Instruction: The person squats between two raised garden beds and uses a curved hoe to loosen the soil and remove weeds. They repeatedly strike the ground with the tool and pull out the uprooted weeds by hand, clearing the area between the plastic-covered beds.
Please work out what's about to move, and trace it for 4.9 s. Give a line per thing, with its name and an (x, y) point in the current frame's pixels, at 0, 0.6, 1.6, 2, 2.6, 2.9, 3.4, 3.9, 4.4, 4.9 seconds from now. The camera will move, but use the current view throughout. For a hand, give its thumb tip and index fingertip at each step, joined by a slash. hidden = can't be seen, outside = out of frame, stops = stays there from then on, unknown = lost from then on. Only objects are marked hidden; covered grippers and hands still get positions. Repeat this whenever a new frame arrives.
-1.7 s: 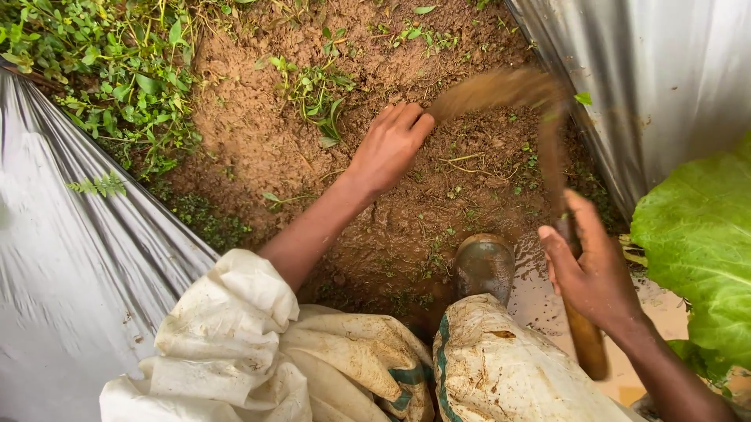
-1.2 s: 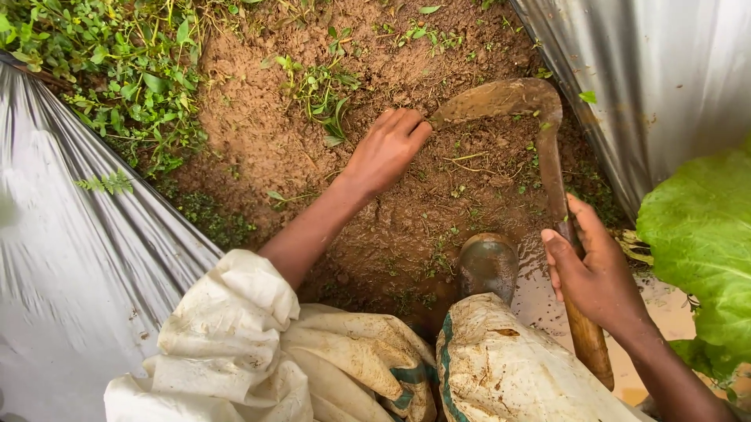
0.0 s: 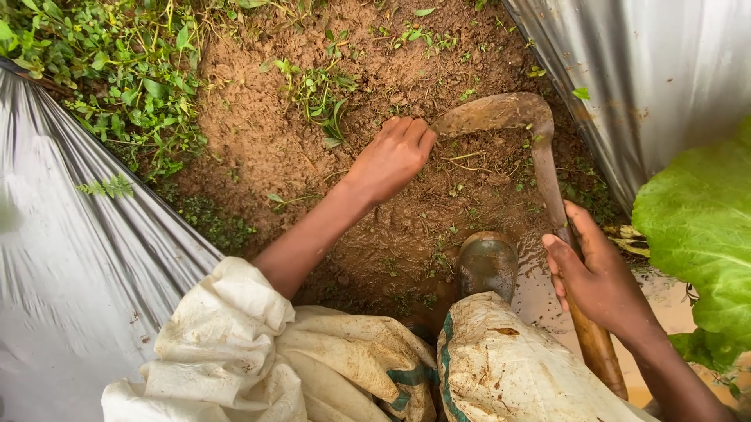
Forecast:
curved hoe with wooden handle: (555, 211) (584, 201) (594, 220) (604, 229) (605, 294) (612, 293) (618, 285) (604, 273) (586, 262) (584, 247)
left hand: (409, 152)/(423, 140) (397, 165)/(410, 169) (332, 137)/(341, 128) (400, 175)/(410, 138) (453, 180)/(482, 165) (445, 169)/(474, 151) (456, 160)/(469, 150) (334, 97)/(329, 65) (475, 105)/(475, 58) (448, 97)/(467, 77)
right hand: (550, 241)/(559, 199) (565, 236)/(580, 189) (580, 270)/(603, 220) (583, 276)/(614, 235) (588, 336)/(607, 307) (596, 339)/(611, 310) (606, 331)/(617, 299) (593, 319)/(614, 287) (578, 303)/(586, 272) (579, 290)/(588, 261)

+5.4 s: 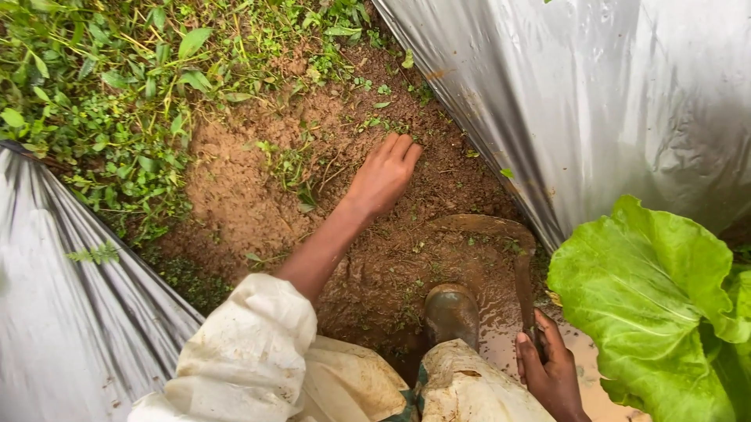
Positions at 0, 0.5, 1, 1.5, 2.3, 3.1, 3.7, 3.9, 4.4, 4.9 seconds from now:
curved hoe with wooden handle: (526, 299) (524, 294) (519, 288) (521, 288) (513, 270) (437, 209) (427, 215) (429, 218) (426, 214) (430, 234)
left hand: (399, 166)/(413, 150) (390, 145)/(396, 144) (381, 143)/(393, 131) (389, 145)/(404, 130) (336, 148)/(347, 141) (319, 182)/(324, 172) (312, 180)/(311, 159) stops
right hand: (521, 337)/(531, 308) (519, 333)/(530, 302) (515, 328)/(525, 298) (517, 326)/(527, 297) (504, 308)/(513, 272) (420, 240)/(433, 209) (413, 244)/(424, 216) (414, 246)/(426, 218) (413, 242)/(424, 214) (418, 266)/(426, 236)

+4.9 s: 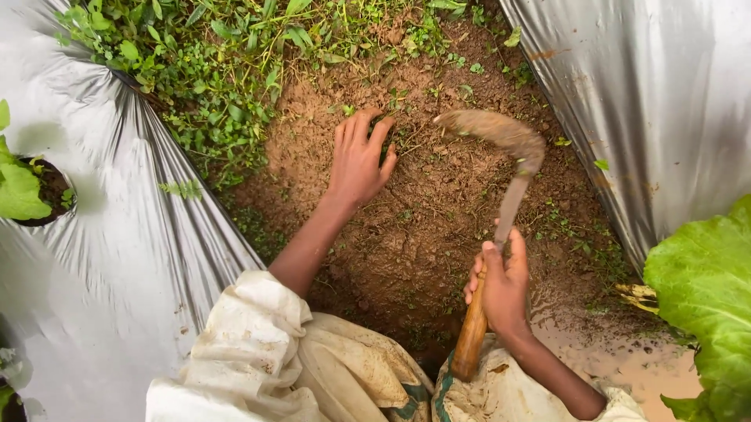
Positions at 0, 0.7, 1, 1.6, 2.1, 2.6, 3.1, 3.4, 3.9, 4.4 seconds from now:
curved hoe with wooden handle: (507, 217) (514, 211) (506, 224) (496, 235) (513, 223) (547, 198) (552, 197) (554, 195) (525, 171) (522, 187)
left hand: (389, 148)/(393, 124) (392, 151)/(396, 125) (391, 152)/(395, 127) (413, 169)/(429, 144) (419, 178)/(416, 161) (451, 111)/(449, 77) (448, 101)/(433, 86) (417, 92)/(426, 82) (410, 98)/(420, 88) (412, 107)/(423, 101)
right hand: (490, 247)/(499, 220) (497, 241)/(511, 214) (493, 252)/(507, 228) (487, 261)/(496, 236) (496, 254)/(506, 223) (524, 226)/(545, 194) (530, 231)/(553, 198) (532, 226)/(551, 190) (513, 199)/(529, 165) (511, 212)/(524, 178)

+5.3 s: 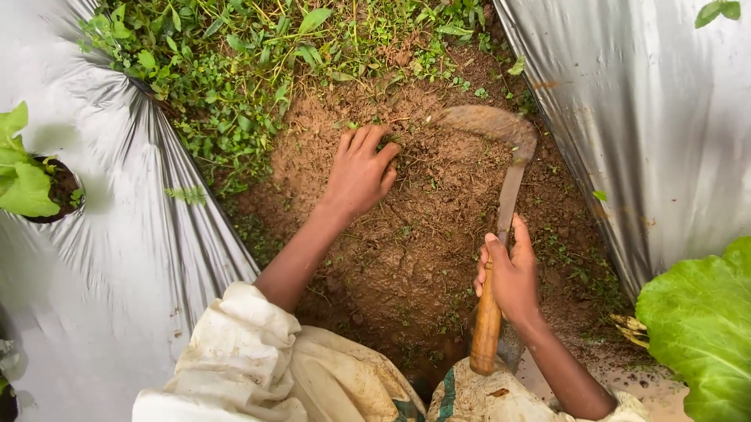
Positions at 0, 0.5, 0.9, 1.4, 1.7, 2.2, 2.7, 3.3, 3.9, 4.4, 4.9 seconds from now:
curved hoe with wooden handle: (506, 213) (479, 196) (488, 213) (452, 171) (477, 200) (482, 116) (511, 17) (467, 68) (452, 79) (462, 93) (463, 97)
small clump of uprooted weeds: (378, 143) (373, 145) (371, 146) (364, 149) (378, 169) stops
left hand: (390, 167)/(396, 156) (392, 176)/(394, 156) (392, 185)/(395, 163) (385, 200)/(385, 165) (380, 215)/(372, 177) (319, 225)/(323, 190) (156, 246)/(127, 216) (211, 165)/(199, 146) (374, 96)/(367, 67) (351, 107)/(340, 81) (341, 108)/(333, 86)
right hand: (490, 239)/(506, 210) (470, 215)/(479, 183) (487, 242)/(494, 208) (455, 192)/(458, 160) (482, 223)/(488, 193) (471, 146)/(489, 107) (498, 65)/(503, 30) (448, 107)/(456, 84) (443, 108)/(447, 89) (453, 122)/(456, 105) (439, 133)/(452, 112)

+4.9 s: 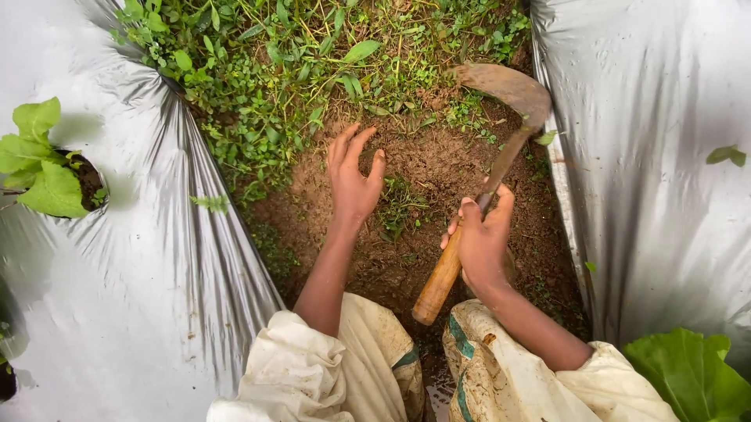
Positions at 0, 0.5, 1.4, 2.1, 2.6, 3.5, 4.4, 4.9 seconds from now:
curved hoe with wooden handle: (496, 173) (497, 197) (481, 172) (481, 183) (465, 194) (466, 176) (480, 213) (484, 218)
small clump of uprooted weeds: (400, 204) (400, 204) (400, 204) (400, 204) (400, 204) (400, 204) (400, 204) (412, 189)
left hand: (378, 152)/(374, 129) (372, 158)/(371, 138) (368, 166)/(368, 147) (369, 165)/(369, 148) (377, 167)/(375, 150) (375, 167)/(376, 148) (406, 175)/(406, 143) (435, 191)/(427, 172)
right hand: (470, 202)/(483, 182) (470, 220)/(484, 202) (466, 194)/(472, 175) (464, 206)/(469, 188) (450, 215)/(452, 197) (460, 191)/(458, 172) (481, 239)/(479, 221) (487, 246)/(483, 215)

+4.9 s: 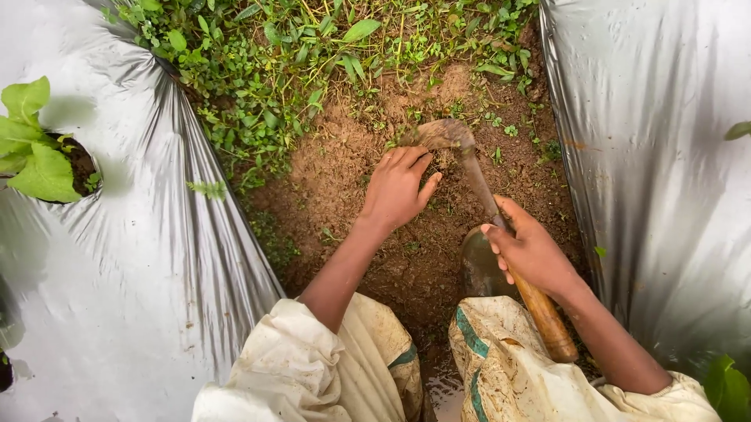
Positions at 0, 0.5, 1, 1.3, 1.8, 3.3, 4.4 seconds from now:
curved hoe with wooden handle: (489, 204) (516, 164) (499, 189) (517, 145) (504, 206) (546, 202) (545, 203)
small clump of uprooted weeds: (414, 176) (412, 177) (401, 187) (404, 185) (407, 189) (414, 195) (423, 188)
left hand: (438, 178)/(430, 158) (421, 173)/(419, 157) (405, 157)/(400, 135) (410, 171)/(406, 143) (424, 197)/(419, 180) (432, 204)/(419, 197) (435, 189)/(424, 187)
right hand: (493, 233)/(489, 201) (502, 188)/(503, 162) (497, 211)/(494, 188) (501, 176)/(505, 146) (504, 233)/(512, 204) (540, 236)/(541, 204) (541, 235)/(536, 210)

